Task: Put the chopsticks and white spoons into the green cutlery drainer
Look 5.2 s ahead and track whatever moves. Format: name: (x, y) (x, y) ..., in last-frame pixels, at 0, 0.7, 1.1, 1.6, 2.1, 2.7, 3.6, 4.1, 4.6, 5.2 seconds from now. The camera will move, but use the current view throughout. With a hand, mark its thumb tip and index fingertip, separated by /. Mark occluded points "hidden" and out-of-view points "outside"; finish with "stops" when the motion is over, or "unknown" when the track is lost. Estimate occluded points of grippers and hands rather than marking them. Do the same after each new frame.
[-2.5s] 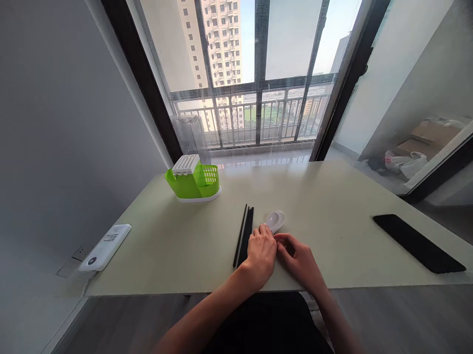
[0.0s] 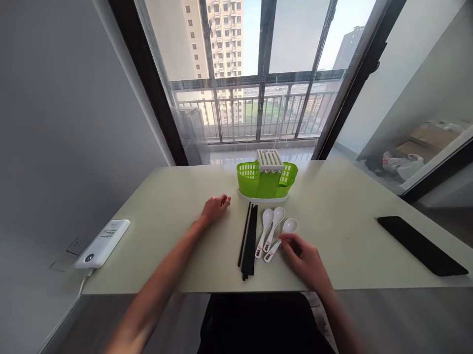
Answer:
left hand: (231, 202)/(229, 196) (234, 201)/(231, 199) (233, 193)/(231, 201) (233, 195)/(230, 203) (231, 193)/(227, 201) (224, 192)/(220, 200) (214, 185)/(212, 195) (217, 187)/(214, 197) (222, 192)/(219, 200) (229, 200)/(224, 209)

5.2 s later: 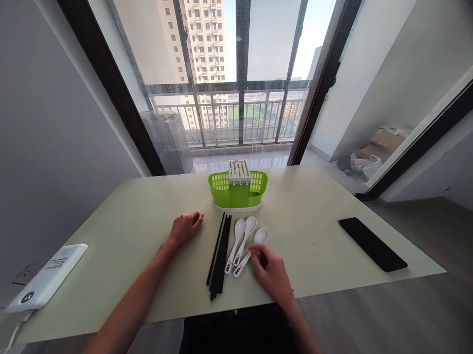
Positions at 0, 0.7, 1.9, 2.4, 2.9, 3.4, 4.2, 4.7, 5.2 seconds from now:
pair of black chopsticks: (217, 248) (215, 249) (204, 249) (204, 230) (209, 214) (202, 218) (213, 197) (207, 165) (218, 177)
left hand: (203, 214)/(199, 223) (221, 230)/(210, 234) (212, 238)/(208, 237) (208, 229)/(208, 229) (213, 216)/(213, 215) (216, 218)/(213, 217) (211, 215)/(219, 211) (207, 213)/(213, 215) (210, 214)/(215, 218)
right hand: (252, 252)/(248, 253) (251, 253)/(248, 253) (251, 255)/(249, 256) (250, 256)/(250, 256) (248, 250)/(247, 250) (207, 203)/(208, 189) (211, 174)/(221, 185) (225, 136)/(228, 147) (223, 152)/(226, 161)

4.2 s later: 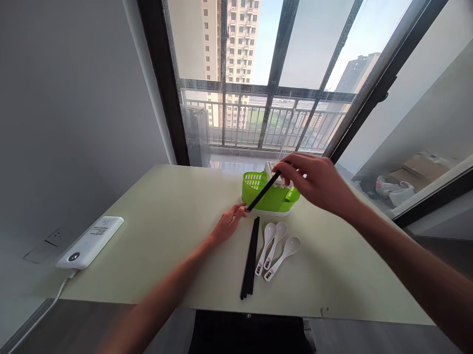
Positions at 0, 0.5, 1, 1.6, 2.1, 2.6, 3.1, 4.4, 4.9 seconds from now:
pair of black chopsticks: (265, 190) (267, 153) (257, 171) (256, 166) stops
pair of black chopsticks: (253, 257) (253, 257) (253, 257) (253, 257) (253, 257) (252, 260) (254, 260) (254, 259) (256, 238)
left hand: (244, 209)/(249, 206) (238, 206)/(241, 210) (240, 208)/(242, 213) (241, 210)/(243, 214) (241, 210)/(242, 213) (242, 210)/(243, 213) (242, 211)/(243, 216) (244, 212)/(245, 217) (247, 210)/(245, 224)
right hand: (277, 164)/(277, 178) (283, 131)/(280, 143) (262, 149)/(262, 158) (256, 148)/(254, 142) (260, 234)/(262, 244) (259, 245)/(263, 252) (262, 244)/(267, 253) (258, 247)/(262, 253) (262, 229)/(263, 239)

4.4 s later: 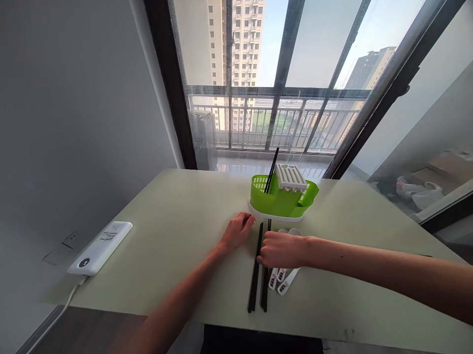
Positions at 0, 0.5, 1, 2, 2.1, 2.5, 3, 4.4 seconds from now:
pair of black chopsticks: (266, 268) (268, 246) (278, 216) (253, 213) (254, 211) (245, 206) (244, 204) (250, 212)
left hand: (253, 216)/(255, 222) (257, 215)/(256, 230) (253, 213)/(265, 237) (249, 213)/(247, 226) (250, 213)/(245, 228) (245, 212)/(238, 228) (243, 211)/(240, 226) (256, 217)/(260, 225)
right hand: (270, 255)/(274, 261) (274, 236)/(276, 247) (278, 216)/(278, 223) (259, 200)/(271, 208) (259, 200)/(269, 205) (247, 189)/(251, 195) (246, 184)/(248, 194) (251, 194)/(258, 204)

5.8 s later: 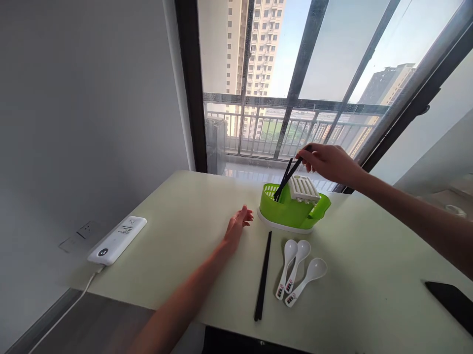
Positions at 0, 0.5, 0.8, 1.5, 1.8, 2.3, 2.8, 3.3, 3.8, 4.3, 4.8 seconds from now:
pair of black chopsticks: (291, 172) (283, 183) (284, 182) stops
pair of black chopsticks: (264, 276) (264, 276) (264, 276) (264, 276) (264, 276) (264, 275) (264, 275) (261, 271) (261, 256) (264, 233) (269, 223)
left hand: (245, 206)/(253, 214) (246, 206)/(253, 214) (246, 206)/(254, 214) (247, 206)/(254, 215) (247, 207)/(254, 215) (248, 207)/(254, 215) (248, 207)/(254, 215) (251, 210)/(256, 216) (256, 215)/(257, 219) (258, 216)/(258, 220) (263, 219)/(262, 235)
right hand: (300, 153)/(300, 162) (281, 166)/(282, 175) (283, 166)/(284, 171) (274, 199)/(269, 198) (274, 236)/(267, 239) (274, 251)/(273, 256) (272, 252)/(273, 258) (272, 252)/(274, 258) (266, 241)/(272, 248) (270, 228)/(273, 231) (275, 221)/(281, 223)

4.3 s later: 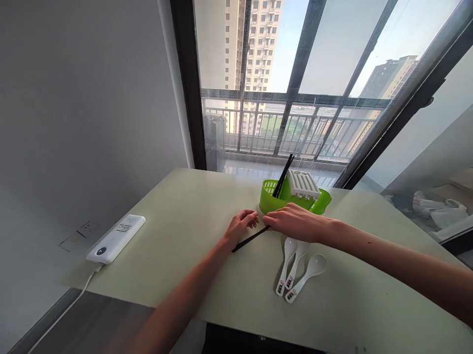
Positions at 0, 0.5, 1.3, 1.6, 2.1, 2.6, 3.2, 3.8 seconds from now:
pair of black chopsticks: (263, 230) (269, 220) (259, 214) (256, 214) (254, 211) (275, 170) (296, 152) (279, 168)
left hand: (257, 213)/(257, 217) (262, 216)/(261, 232) (256, 214)/(252, 231) (255, 213)/(254, 230) (253, 211)/(252, 228) (251, 207)/(253, 225) (253, 208)/(254, 227) (257, 212)/(257, 232)
right hand: (270, 225)/(272, 228) (275, 217)/(280, 220) (257, 203)/(257, 206) (249, 205)/(256, 211) (250, 202)/(252, 209) (284, 151)/(282, 165) (304, 136)/(306, 151) (284, 153)/(286, 164)

